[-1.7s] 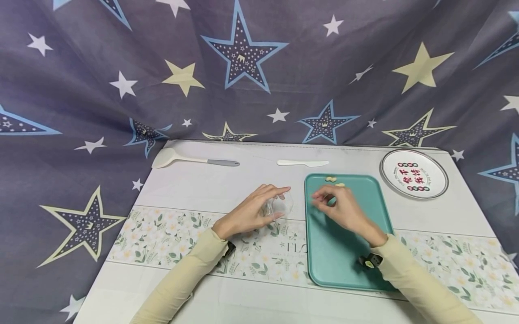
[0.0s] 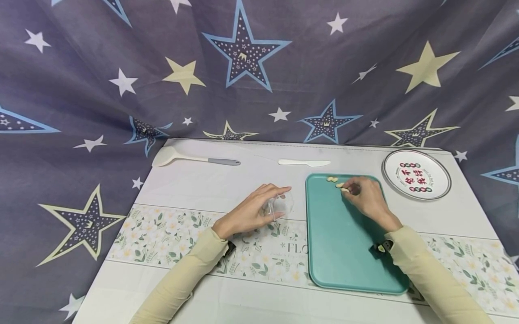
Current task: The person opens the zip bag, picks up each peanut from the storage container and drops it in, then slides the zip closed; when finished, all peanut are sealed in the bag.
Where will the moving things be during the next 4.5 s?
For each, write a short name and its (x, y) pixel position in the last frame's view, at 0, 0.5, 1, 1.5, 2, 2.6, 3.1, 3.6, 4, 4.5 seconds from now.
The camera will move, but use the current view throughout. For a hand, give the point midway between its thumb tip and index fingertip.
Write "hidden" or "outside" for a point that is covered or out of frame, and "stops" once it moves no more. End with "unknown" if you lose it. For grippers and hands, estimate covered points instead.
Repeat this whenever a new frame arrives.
peanut in shell: (345, 191) (341, 192) (330, 192) (315, 195) (298, 203) (287, 208) hidden hidden hidden hidden
right hand: (338, 190) (336, 192) (322, 192) (307, 195) (289, 203) (279, 208) (281, 209) (292, 207) (305, 203) (324, 193)

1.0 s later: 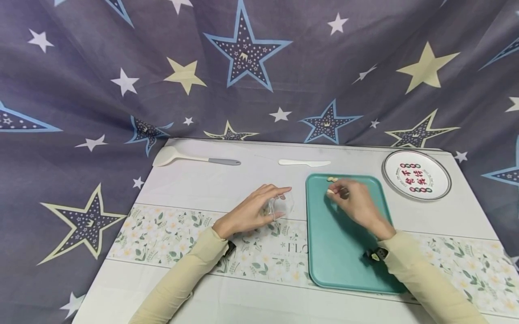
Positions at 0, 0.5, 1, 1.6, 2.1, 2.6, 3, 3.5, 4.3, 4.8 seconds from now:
peanut in shell: (330, 192) (315, 194) (298, 202) (288, 207) hidden hidden hidden hidden hidden hidden
right hand: (323, 192) (307, 195) (290, 203) (280, 208) (281, 208) (293, 207) (306, 203) (324, 193) (334, 186) (330, 188)

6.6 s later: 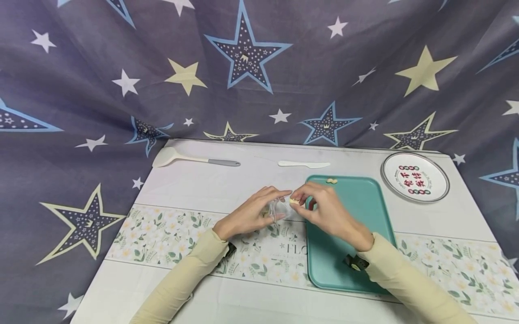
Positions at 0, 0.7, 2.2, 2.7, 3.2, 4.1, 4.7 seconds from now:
peanut in shell: (332, 181) (332, 181) hidden (331, 182) (329, 183) (323, 187) (309, 192)
right hand: (286, 202) (279, 207) (317, 182) (323, 181) (323, 182) (317, 187) (302, 193)

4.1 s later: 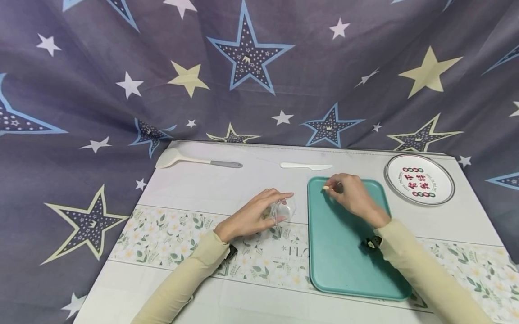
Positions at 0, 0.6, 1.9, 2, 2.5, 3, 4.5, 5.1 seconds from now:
peanut in shell: (326, 188) (311, 193) hidden hidden hidden hidden hidden hidden
left hand: (284, 206) (285, 205) (284, 208) (284, 208) (284, 208) (284, 206) (275, 201) (270, 196)
right hand: (319, 188) (304, 195) (277, 213) (278, 213) (284, 205) (292, 200) (300, 196) (302, 193)

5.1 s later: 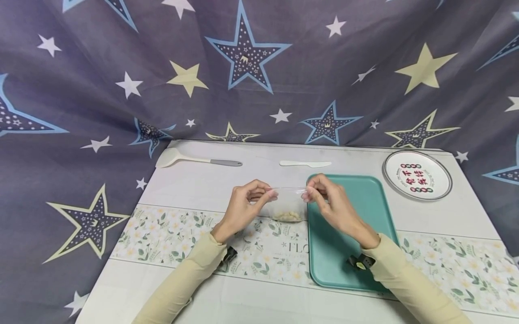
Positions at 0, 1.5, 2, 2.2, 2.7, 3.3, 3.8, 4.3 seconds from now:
clear plastic zip bag: (288, 205) (284, 209) stops
right hand: (301, 190) (276, 198) (277, 199) (278, 200) (286, 197) (296, 198) (299, 204) (296, 194)

